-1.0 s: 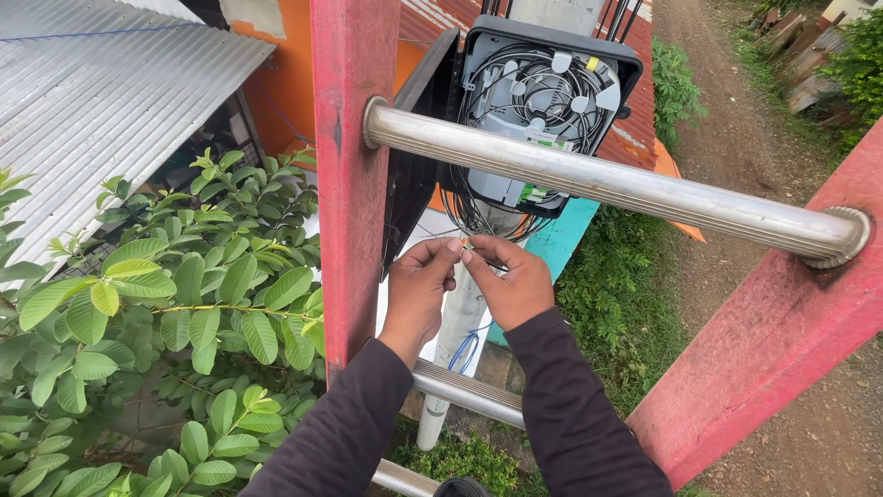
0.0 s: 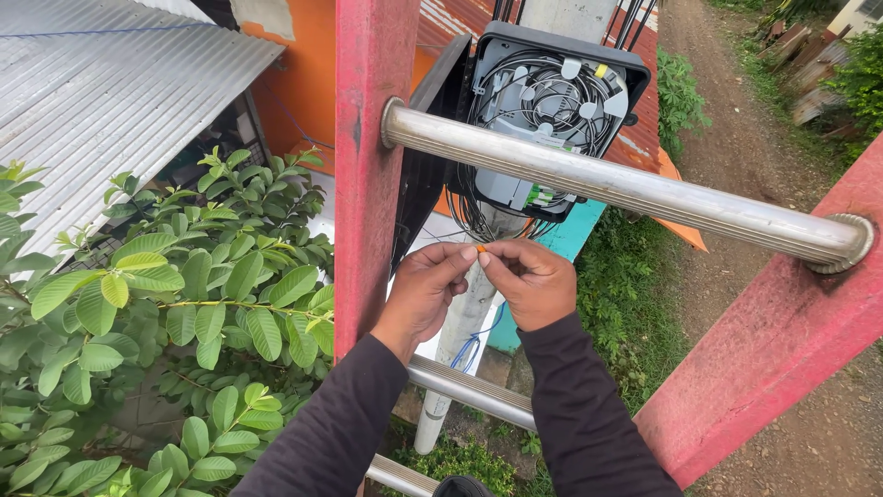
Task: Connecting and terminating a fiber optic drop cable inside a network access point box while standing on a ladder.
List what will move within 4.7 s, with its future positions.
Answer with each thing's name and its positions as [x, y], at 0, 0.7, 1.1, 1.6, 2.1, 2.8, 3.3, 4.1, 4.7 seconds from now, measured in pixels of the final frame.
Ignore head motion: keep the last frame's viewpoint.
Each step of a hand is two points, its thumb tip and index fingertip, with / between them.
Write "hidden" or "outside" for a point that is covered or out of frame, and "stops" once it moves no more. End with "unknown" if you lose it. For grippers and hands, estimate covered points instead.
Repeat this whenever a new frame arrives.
small orange connector boot: [480, 250] [477, 245] [486, 245] [491, 250] [481, 252] [480, 245] [480, 247] [511, 242] [531, 239]
thin black fiber drop cable: [497, 258] [492, 252] [502, 252] [505, 260] [498, 263] [496, 253] [500, 263] [500, 244] [522, 254]
left hand: [465, 252]/[472, 253] [466, 250]/[473, 247] [476, 252]/[479, 248] [482, 256]/[491, 247] [475, 256]/[481, 256] [475, 252]/[479, 247] [482, 267]/[480, 257] outside [468, 238]/[476, 244]
right hand: [483, 260]/[488, 248] [479, 260]/[482, 244] [485, 256]/[490, 244] [487, 256]/[494, 249] [483, 259]/[490, 249] [488, 261]/[488, 245] [486, 266]/[489, 243] [494, 249]/[490, 248] [505, 250]/[483, 240]

